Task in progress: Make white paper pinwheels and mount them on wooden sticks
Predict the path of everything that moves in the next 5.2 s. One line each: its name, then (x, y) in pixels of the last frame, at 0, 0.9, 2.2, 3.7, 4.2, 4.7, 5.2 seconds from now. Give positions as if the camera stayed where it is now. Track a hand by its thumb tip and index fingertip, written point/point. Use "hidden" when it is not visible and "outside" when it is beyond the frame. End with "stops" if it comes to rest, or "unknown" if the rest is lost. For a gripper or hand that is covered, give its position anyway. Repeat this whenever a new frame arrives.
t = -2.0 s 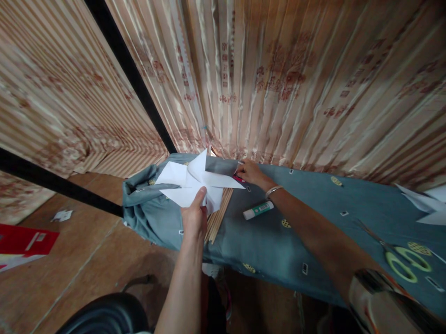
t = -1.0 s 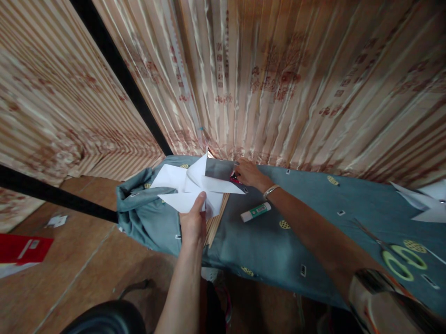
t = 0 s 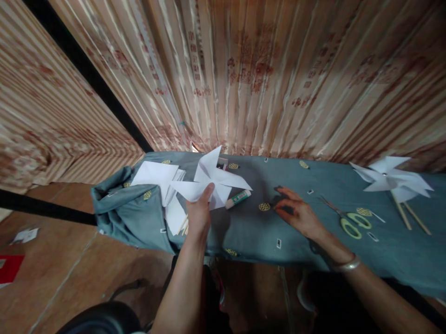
white paper pinwheel: (212, 182) (263, 188) (275, 190) (276, 190) (276, 190) (276, 192) (284, 197)
small metal thumbtack: hidden hidden hidden hidden hidden (303, 228) (310, 234)
left hand: (213, 183)/(204, 176) (264, 190)/(256, 187) (278, 193)/(268, 190) (280, 193)/(270, 190) (279, 194)/(269, 191) (278, 194)/(270, 193) (287, 199)/(278, 195)
right hand: (276, 208)/(272, 209) (283, 219)/(280, 220) (305, 221)/(297, 221) (303, 228)/(296, 229) (304, 228)/(301, 232) (304, 227)/(304, 230) (312, 235)/(311, 239)

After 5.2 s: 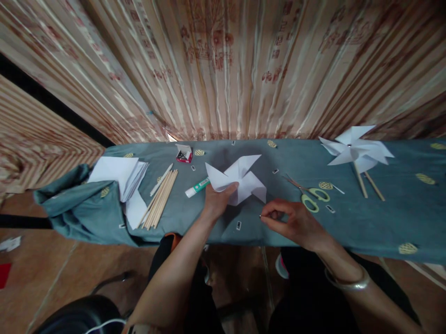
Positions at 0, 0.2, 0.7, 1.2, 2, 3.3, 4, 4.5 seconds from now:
white paper pinwheel: (238, 182) (244, 188) (253, 194) (253, 197) (254, 197) (254, 200) stops
small metal thumbtack: (261, 216) (261, 214) (259, 203) (259, 200) (260, 202) (259, 204) (260, 206) (256, 206)
left hand: (239, 183)/(234, 180) (246, 188)/(240, 185) (255, 197)/(248, 191) (261, 200)/(251, 197) (260, 202)/(252, 199) (261, 206)/(253, 196) (262, 208)/(255, 198) (258, 206)/(252, 201)
right hand: (263, 217)/(262, 220) (264, 215)/(262, 217) (263, 204)/(260, 206) (263, 204)/(263, 202) (263, 204)/(263, 203) (260, 206)/(269, 183) (261, 208)/(258, 202) (256, 207)/(255, 203)

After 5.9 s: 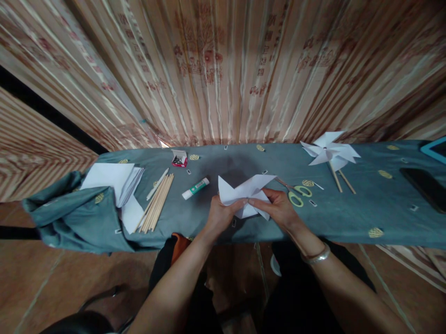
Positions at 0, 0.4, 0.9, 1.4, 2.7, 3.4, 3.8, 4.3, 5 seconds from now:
white paper pinwheel: (246, 197) (246, 197) (246, 197) (246, 197) (244, 198) (238, 199) stops
small metal thumbtack: (247, 199) (247, 199) (248, 199) (248, 199) (245, 200) (240, 201) stops
left hand: (249, 200)/(243, 196) (249, 200)/(243, 197) (249, 198)/(243, 196) (249, 199)/(243, 198) (246, 203)/(242, 198) (240, 204)/(236, 197) stops
right hand: (248, 202)/(246, 198) (248, 201)/(246, 198) (248, 200)/(246, 196) (248, 200)/(246, 197) (246, 201)/(246, 200) (240, 202)/(241, 200) (239, 200)/(240, 201) (237, 200)/(236, 200) (236, 202)/(236, 201)

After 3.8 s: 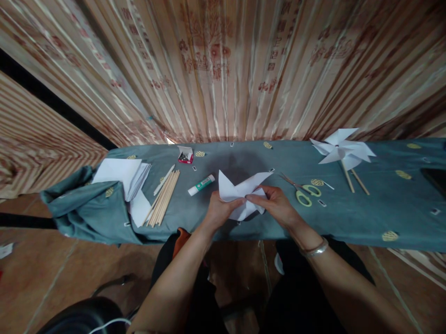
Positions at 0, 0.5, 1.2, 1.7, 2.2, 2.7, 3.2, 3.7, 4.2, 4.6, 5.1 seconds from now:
white paper pinwheel: (245, 196) (242, 195) (242, 197) (242, 198) (244, 201) (249, 194) (246, 198) (246, 198) (240, 190) stops
small metal thumbtack: (245, 198) (242, 197) (243, 199) (242, 199) (245, 202) (249, 194) (247, 199) (247, 199) (241, 190) (241, 187) (243, 187)
left hand: (247, 201)/(242, 194) (244, 200)/(239, 194) (244, 200)/(239, 195) (245, 202)/(238, 196) (246, 204)/(241, 196) (249, 205)/(243, 197) (249, 201)/(243, 196) (251, 201)/(243, 195) (243, 192)/(235, 186) stops
right hand: (246, 198)/(247, 199) (243, 197)/(243, 197) (243, 199)/(242, 198) (247, 197)/(244, 198) (244, 204)/(243, 201) (249, 196)/(249, 196) (247, 201)/(247, 199) (248, 200)/(248, 199) (260, 189)/(260, 180) (251, 198)/(252, 195) (251, 198)/(253, 198)

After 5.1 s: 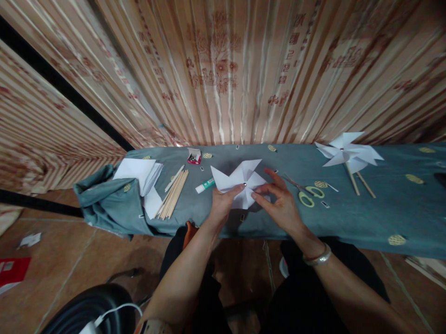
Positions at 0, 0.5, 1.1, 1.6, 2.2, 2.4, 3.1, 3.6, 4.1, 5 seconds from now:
white paper pinwheel: (245, 185) (245, 185) (243, 183) (251, 190) (250, 191) (250, 190) (255, 190) (255, 190) (253, 190) (237, 181)
small metal thumbtack: (245, 184) (245, 185) (243, 183) (254, 190) (255, 193) hidden hidden hidden hidden hidden
left hand: (247, 185)/(240, 180) (246, 185)/(240, 180) (245, 184)/(238, 181) (257, 192)/(249, 186) (253, 195)/(250, 192) (252, 193)/(250, 196) (254, 194)/(256, 197) (254, 194)/(257, 197) (254, 193)/(253, 200) (240, 181)/(235, 178)
right hand: (253, 194)/(255, 195) (255, 192)/(257, 194) (262, 189)/(261, 191) (258, 192)/(256, 194) (257, 193)/(258, 194) (257, 193)/(257, 194) (257, 193)/(258, 194) (256, 194)/(257, 194) (259, 195)/(255, 194) (276, 197)/(276, 198)

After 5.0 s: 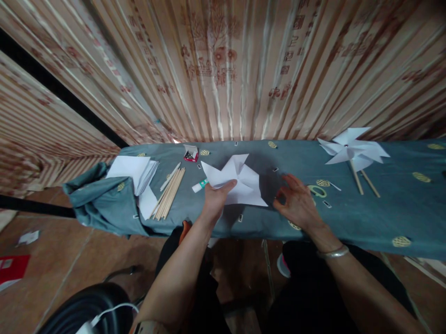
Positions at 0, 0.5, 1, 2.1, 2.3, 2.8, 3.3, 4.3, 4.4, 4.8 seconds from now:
white paper pinwheel: (236, 181) (250, 187) (258, 188) (251, 182) (238, 178) (243, 185) (250, 187) (252, 191) stops
small metal thumbtack: hidden hidden hidden hidden hidden hidden (275, 194) (258, 194) stops
left hand: (238, 181)/(232, 178) (251, 188)/(246, 184) (260, 191)/(253, 185) (253, 185)/(245, 181) (243, 180)/(234, 176) (245, 187)/(236, 183) (251, 190)/(242, 185) (257, 195)/(250, 190) stops
right hand: (276, 197)/(276, 198) (274, 209)/(263, 204) (266, 198)/(264, 200) (285, 189)/(282, 188) (301, 191)/(296, 190) (277, 199)/(272, 200) (276, 197)/(275, 196) (261, 196)/(259, 198) stops

